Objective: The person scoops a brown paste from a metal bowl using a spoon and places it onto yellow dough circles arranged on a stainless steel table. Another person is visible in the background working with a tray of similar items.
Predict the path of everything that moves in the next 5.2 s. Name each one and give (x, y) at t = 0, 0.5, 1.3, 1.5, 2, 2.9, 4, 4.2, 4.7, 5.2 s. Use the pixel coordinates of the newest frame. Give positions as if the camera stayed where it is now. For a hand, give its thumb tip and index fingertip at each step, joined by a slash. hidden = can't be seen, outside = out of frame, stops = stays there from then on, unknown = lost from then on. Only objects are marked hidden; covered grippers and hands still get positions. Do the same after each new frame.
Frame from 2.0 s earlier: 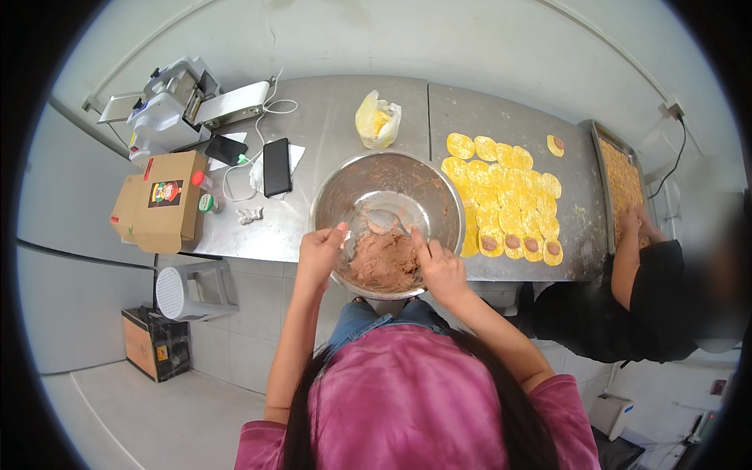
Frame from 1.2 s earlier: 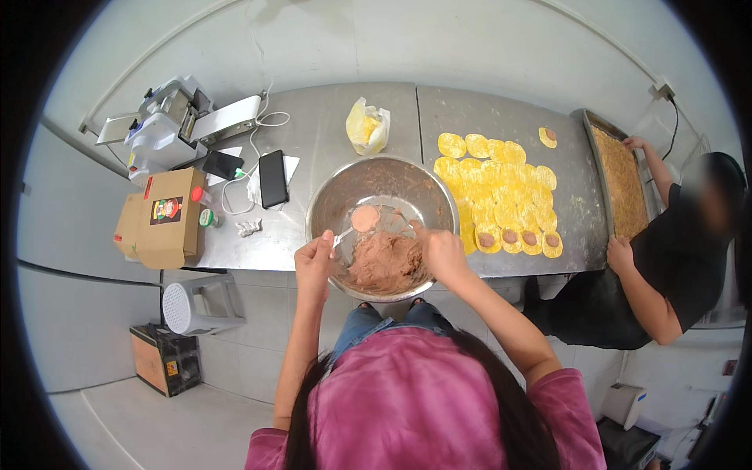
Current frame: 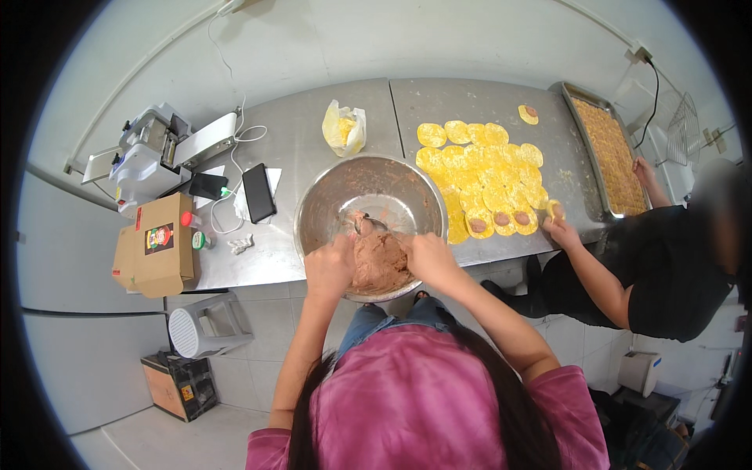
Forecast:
round metal measuring spoon: (354, 228) (354, 234) (352, 241) (352, 236) (362, 238) (342, 229) (337, 229) (341, 228) stops
long metal tablespoon: (387, 229) (501, 190) (418, 252) (408, 256) (391, 277) (399, 266) (383, 226) (388, 223) (381, 229) (393, 222)
left hand: (354, 237)/(342, 250) (345, 242)/(337, 256) (331, 242)/(328, 254) (334, 249)/(331, 263) (347, 257)/(349, 269) (329, 248)/(332, 263) (317, 236)/(325, 256) (323, 236)/(330, 257) stops
right hand: (412, 247)/(408, 237) (502, 218)/(501, 206) (446, 251)/(443, 251) (429, 254)/(431, 254) (404, 269)/(404, 268) (415, 262)/(415, 263) (423, 248)/(405, 228) (426, 248)/(409, 222) (417, 253)/(398, 228) (423, 253)/(407, 224)

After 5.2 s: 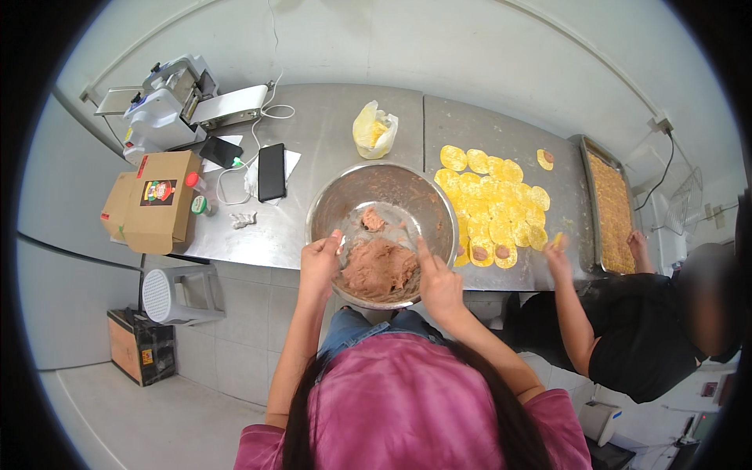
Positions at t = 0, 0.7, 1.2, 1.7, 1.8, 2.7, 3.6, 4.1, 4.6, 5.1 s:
round metal measuring spoon: (358, 228) (357, 237) (356, 239) (352, 228) (353, 229) (361, 227) (366, 226) (368, 229) (372, 238) (379, 241)
long metal tablespoon: (408, 233) (396, 236) (391, 235) (413, 220) (410, 223) (404, 231) (404, 232) (396, 231) (446, 234) (546, 255)
left hand: (338, 231)/(341, 255) (342, 235)/(345, 257) (335, 237)/(338, 261) (327, 231)/(331, 248) (332, 231)/(333, 245) (349, 226)/(340, 241) (363, 228)/(353, 238) (360, 231)/(349, 243) (364, 241)/(351, 254) (370, 243)/(356, 256)
right hand: (429, 269)/(421, 238) (425, 269)/(412, 237) (420, 267)/(412, 241) (434, 251)/(426, 235) (429, 253)/(421, 237) (428, 263)/(423, 246) (426, 265)/(425, 262) (418, 263)/(419, 250) (466, 253)/(454, 260) (548, 270)/(547, 269)

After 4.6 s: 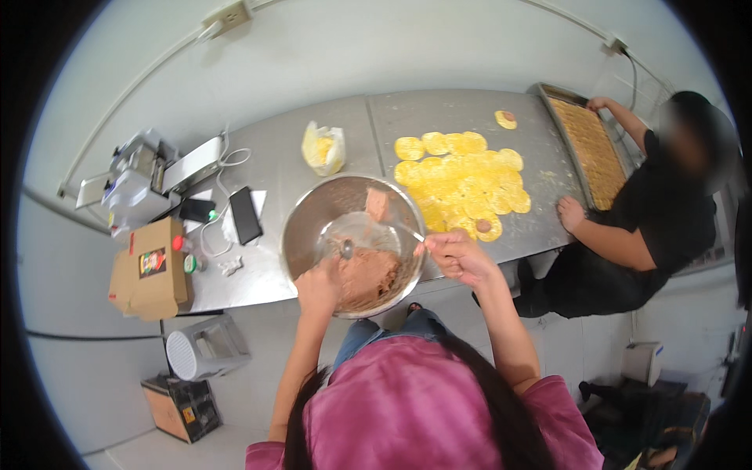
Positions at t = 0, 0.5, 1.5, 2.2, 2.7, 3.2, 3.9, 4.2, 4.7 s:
round metal measuring spoon: (343, 253) (350, 253) (329, 250) (302, 249) (325, 248) (327, 243) (327, 245) (327, 249) (318, 249)
long metal tablespoon: (405, 228) (530, 213) (363, 281) (373, 281) (378, 241) (383, 232) (367, 241) (366, 241) (370, 227)
left hand: (336, 258)/(328, 273) (340, 258)/(333, 273) (316, 264)/(317, 279) (290, 260)/(302, 276) (307, 251)/(314, 271) (309, 247)/(312, 268) (313, 246)/(320, 268) (309, 251)/(316, 272) (298, 255)/(304, 270)
right hand: (431, 241)/(421, 251) (536, 229)/(536, 228) (379, 284)/(381, 283) (388, 277)/(402, 286) (416, 251)/(405, 238) (419, 264)/(400, 237) (403, 267)/(385, 241) (401, 267)/(384, 241) (399, 252)/(384, 228)

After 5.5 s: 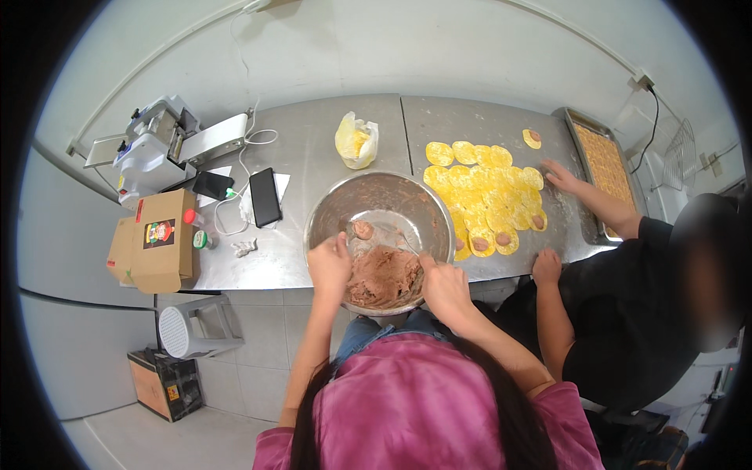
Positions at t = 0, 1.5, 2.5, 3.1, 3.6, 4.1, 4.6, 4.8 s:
round metal measuring spoon: (355, 236) (360, 241) (366, 232) (362, 241) (367, 250) (356, 249) (350, 243) (341, 240)
long metal tablespoon: (409, 246) (398, 232) (397, 232) (491, 217) (539, 205) (412, 262) (377, 274) (374, 272)
left hand: (346, 235)/(340, 251) (350, 244)/(343, 258) (357, 236)/(349, 249) (353, 246)/(345, 260) (354, 248)/(344, 259) (336, 246)/(332, 258) (332, 249)/(331, 263) (324, 249)/(328, 264)
right hand: (429, 272)/(422, 256) (416, 251)/(414, 250) (421, 261)/(421, 248) (505, 239)/(493, 241) (535, 230)/(534, 226) (445, 264)/(436, 260) (394, 278)/(398, 274) (396, 273)/(396, 263)

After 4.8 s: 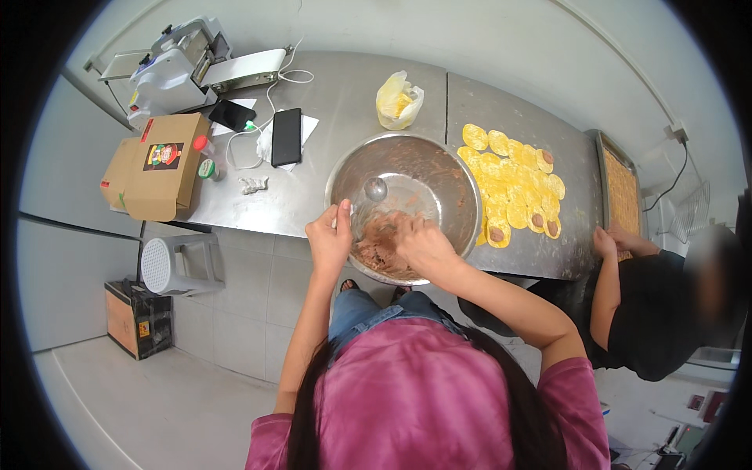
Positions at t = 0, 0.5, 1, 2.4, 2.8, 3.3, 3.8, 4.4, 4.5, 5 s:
round metal measuring spoon: (365, 196) (357, 194) (366, 191) (378, 202) (381, 201) (384, 208) stops
long metal tablespoon: (390, 237) (394, 242) (382, 244) (422, 213) (428, 216) (425, 212) (425, 212) (425, 205) (424, 206) (421, 211)
left hand: (346, 202)/(345, 219) (337, 199)/(341, 215) (346, 201)/(348, 219) (358, 201)/(357, 222) (360, 200)/(357, 219) (370, 202)/(366, 223) (369, 204)/(368, 228) stops
right hand: (413, 243)/(414, 233) (412, 245)/(407, 229) (404, 252)/(406, 251) (447, 252)/(442, 222) (453, 246)/(448, 233) (441, 252)/(441, 226) (440, 246)/(439, 218) stops

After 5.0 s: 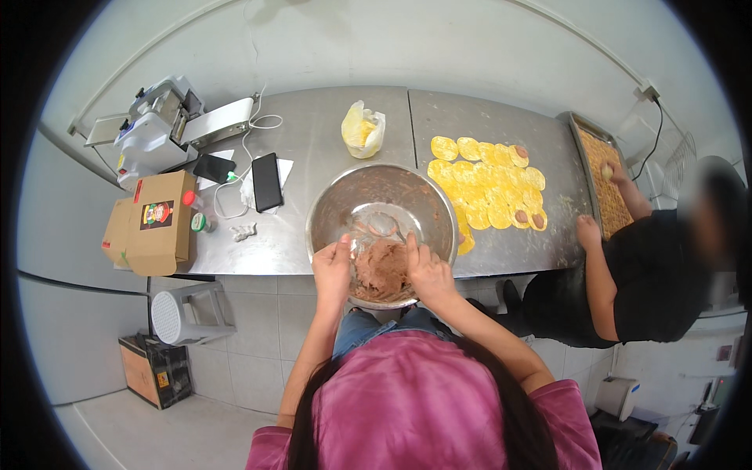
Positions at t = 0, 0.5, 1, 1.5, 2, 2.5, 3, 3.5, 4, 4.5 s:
long metal tablespoon: (398, 231) (397, 228) (393, 231) (400, 233) (402, 229) (403, 230) (414, 227) (410, 229) (403, 242) (533, 208)
left hand: (345, 236)/(354, 256) (336, 245)/(344, 268) (368, 249)/(359, 261) (349, 225)/(345, 244) (344, 228)/(344, 251) (346, 225)/(342, 238) (362, 236)/(352, 250) (360, 233)/(351, 248) (372, 239)/(359, 251) (361, 245)/(351, 259)
right hand: (419, 260)/(414, 233) (417, 259)/(414, 235) (406, 254)/(400, 251) (420, 264)/(419, 239) (419, 261)/(419, 236) (421, 258)/(421, 244) (426, 254)/(428, 239) (430, 257)/(430, 247) (418, 248)/(414, 257) (530, 228)/(524, 225)

